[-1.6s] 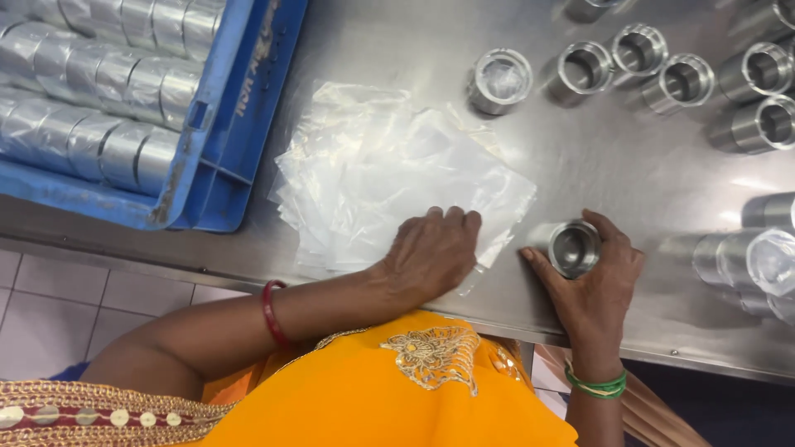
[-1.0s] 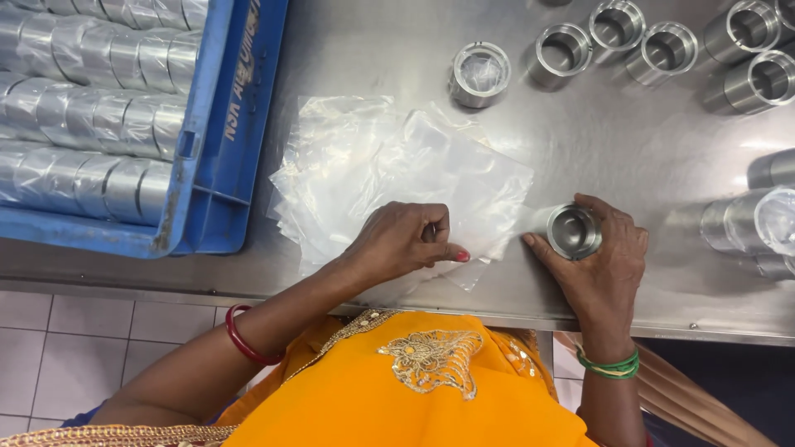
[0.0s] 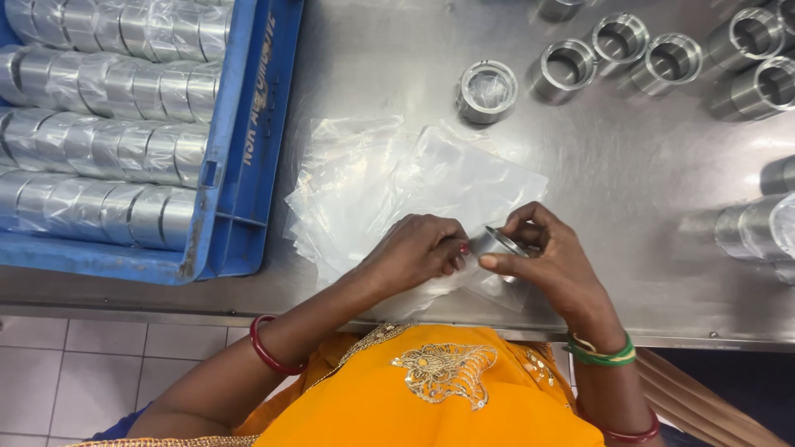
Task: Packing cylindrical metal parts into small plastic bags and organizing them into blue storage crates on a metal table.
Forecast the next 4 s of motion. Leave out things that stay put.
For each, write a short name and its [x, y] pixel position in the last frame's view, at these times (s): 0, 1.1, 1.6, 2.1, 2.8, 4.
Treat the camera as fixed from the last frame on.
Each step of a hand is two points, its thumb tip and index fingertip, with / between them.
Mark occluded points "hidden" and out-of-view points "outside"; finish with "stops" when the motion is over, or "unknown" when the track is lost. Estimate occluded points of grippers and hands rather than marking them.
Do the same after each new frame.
cylindrical metal part: [499, 246] [471, 260] [541, 237] [510, 229] [466, 216] [521, 210]
small clear plastic bag: [470, 276] [435, 225] [491, 256] [496, 231] [486, 218] [521, 221]
left hand: [465, 243]/[461, 250] [454, 204]/[445, 189] [497, 224]/[483, 221] [521, 231]/[516, 213] [557, 278]/[552, 270] [534, 229]/[506, 199]
right hand: [489, 262]/[511, 231] [441, 287]/[467, 221] [528, 248]/[552, 204] [527, 187]/[532, 192] [503, 257]/[499, 202] [505, 248]/[523, 215]

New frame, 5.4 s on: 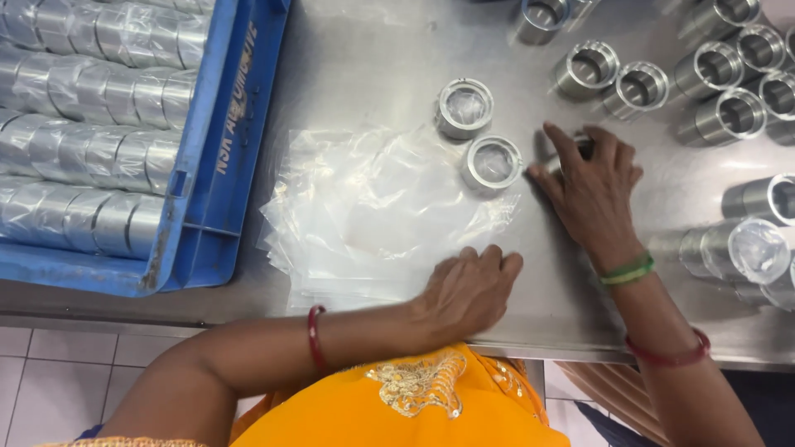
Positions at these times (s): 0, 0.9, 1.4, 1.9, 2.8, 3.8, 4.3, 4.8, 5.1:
cylindrical metal part: [574, 154] [612, 244] [612, 244] [581, 253] [523, 256] [517, 229] [520, 262] [515, 250] [518, 244]
small clear plastic bag: hidden [510, 265] [492, 254] [487, 256] [477, 262] [432, 267] [440, 269] [472, 271] [503, 254]
left hand: [500, 300]/[499, 273] [498, 281]/[509, 272] [466, 286]/[484, 270] [494, 275]/[486, 266] [520, 237]/[519, 237] [458, 219]/[447, 213] [473, 236]/[463, 230] [488, 246]/[477, 242] [506, 234]/[501, 231]
right hand: [528, 173]/[551, 128] [525, 247]/[539, 233] [504, 246]/[517, 217] [535, 283]/[571, 222] [540, 235]/[515, 234] [534, 246]/[530, 196] [486, 287]/[515, 223] [500, 244]/[518, 228] [535, 218]/[527, 214]

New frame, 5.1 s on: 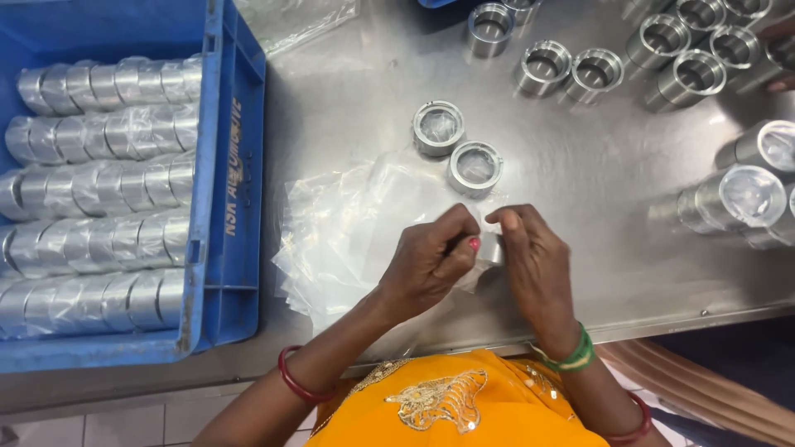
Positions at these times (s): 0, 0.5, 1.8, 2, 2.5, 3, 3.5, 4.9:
cylindrical metal part: [489, 248] [468, 250] [533, 240] [543, 169] [444, 113] stops
cylindrical metal part: [543, 67] [543, 67] [543, 67] [543, 67] [532, 62] [536, 228] hidden [493, 227]
small clear plastic bag: [470, 263] [487, 255] [532, 240] [542, 169] [444, 111] stops
small clear plastic bag: hidden hidden hidden hidden hidden [444, 272] [454, 278] [497, 239]
left hand: [473, 242]/[469, 240] [522, 307]/[520, 295] [514, 283]/[499, 232] [479, 297]/[475, 262] [477, 280]/[463, 274] [467, 261]/[462, 258] [478, 259]/[473, 244] [501, 241]/[480, 208]
right hand: [506, 219]/[502, 216] [487, 285]/[480, 234] [527, 223]/[544, 216] [535, 148]/[548, 152] [501, 56]/[552, 13] [510, 238]/[539, 184] [480, 226]/[498, 219] [499, 269]/[499, 231]

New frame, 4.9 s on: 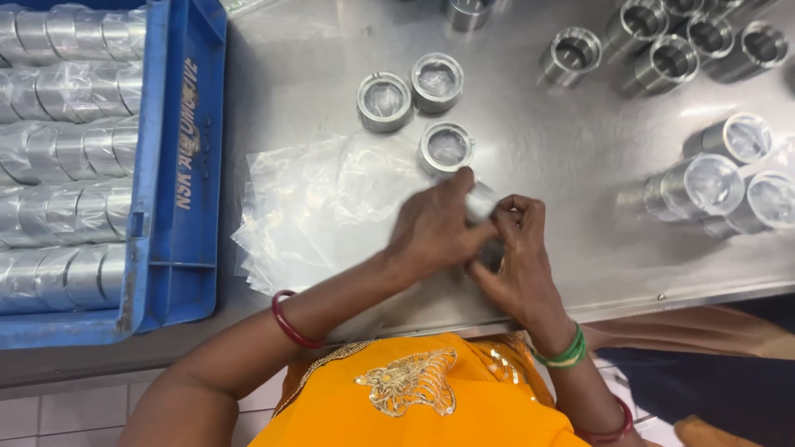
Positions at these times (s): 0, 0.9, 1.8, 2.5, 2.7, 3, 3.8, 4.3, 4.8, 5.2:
cylindrical metal part: [481, 205] [474, 110] stops
cylindrical metal part: [571, 56] [562, 107] [459, 236] [436, 229] [431, 227] [419, 223] [455, 200] [514, 197] [486, 53] [458, 54]
cylindrical metal part: [468, 11] [468, 11] [468, 11] [468, 11] [468, 11] [468, 11] [468, 11] [468, 11] [468, 11] [507, 47]
small clear plastic bag: [484, 217] [476, 107] stops
small clear plastic bag: hidden [430, 276] [404, 282] [463, 252] [455, 247] [439, 235] [478, 226] [514, 197] [485, 53] [460, 51]
left hand: [487, 222]/[466, 188] [454, 265]/[444, 262] [433, 214]/[426, 219] [467, 237]/[458, 230] [489, 263]/[482, 248] [511, 285]/[501, 289] [458, 208]/[460, 175] [486, 244]/[470, 199] [445, 233]/[450, 227] [453, 227]/[443, 220]
right hand: [484, 250]/[485, 212] [531, 130]/[561, 80] [458, 240]/[477, 207] [487, 233]/[494, 226] [481, 257]/[479, 222] [445, 250]/[446, 211] [483, 230]/[479, 221] [511, 172]/[542, 158] [499, 22]/[509, 27] [430, 7]/[447, 3]

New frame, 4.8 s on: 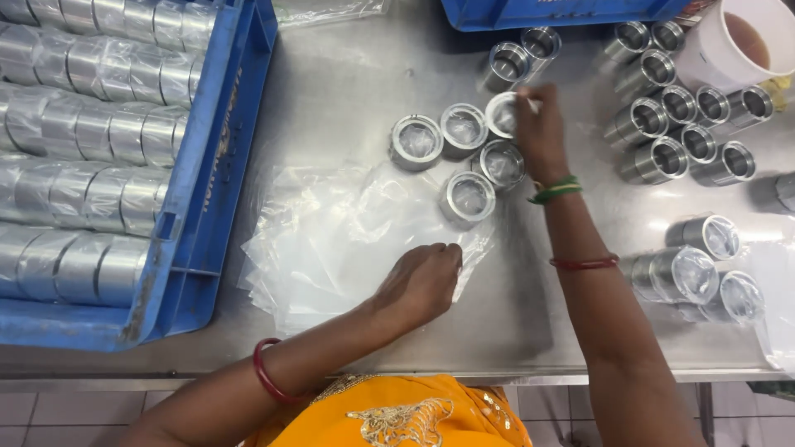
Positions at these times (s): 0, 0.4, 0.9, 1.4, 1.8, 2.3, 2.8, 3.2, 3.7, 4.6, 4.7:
cylindrical metal part: [507, 115] [482, 107] stops
cylindrical metal part: [504, 66] [534, 115] [563, 163] [502, 296] [500, 294] [498, 293] [472, 247] [486, 262] [498, 268] [528, 136] [522, 122]
small clear plastic bag: [507, 115] [484, 105] stops
small clear plastic bag: hidden hidden [417, 285] [420, 306] [449, 300] [485, 290] [476, 249] [510, 275] [504, 276] [529, 136] [524, 120]
left hand: [445, 273]/[450, 268] [453, 269]/[444, 260] [449, 261]/[445, 264] [452, 274]/[443, 280] [475, 261]/[468, 248] [499, 260]/[490, 252] [526, 295]/[524, 285] [471, 280]/[476, 239] [491, 268]/[479, 240] [472, 287]/[466, 267] [470, 294]/[467, 264]
right hand: [523, 91]/[529, 98] [465, 62]/[480, 62] [529, 175]/[560, 133] [506, 296]/[496, 241] [476, 240]/[486, 245] [512, 288]/[473, 257] [522, 283]/[494, 251] [507, 274]/[516, 247] [517, 278]/[513, 277] [540, 108]/[535, 121] [525, 76]/[527, 85]

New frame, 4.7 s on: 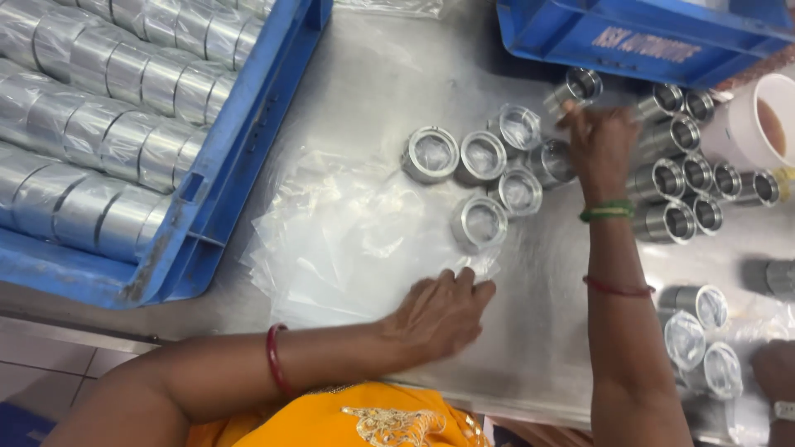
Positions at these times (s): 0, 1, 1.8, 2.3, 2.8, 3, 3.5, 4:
cylindrical metal part: [578, 89] [539, 293] [495, 305] [456, 315] [498, 307] [499, 292] [547, 323] [594, 148]
small clear plastic bag: hidden [426, 324] [464, 347] [508, 334] [541, 329] [520, 318] [553, 328] [596, 147]
left hand: [475, 321]/[476, 291] [434, 323]/[431, 310] [486, 331]/[491, 300] [510, 388]/[501, 376] [511, 318]/[509, 293] [462, 300]/[488, 261] [513, 338]/[503, 300] [453, 301]/[447, 287]
right hand: [565, 115]/[564, 124] [507, 294]/[547, 257] [489, 284]/[488, 284] [475, 333]/[472, 281] [471, 315]/[487, 287] [485, 316]/[492, 302] [507, 307]/[542, 296] [615, 136]/[611, 143]

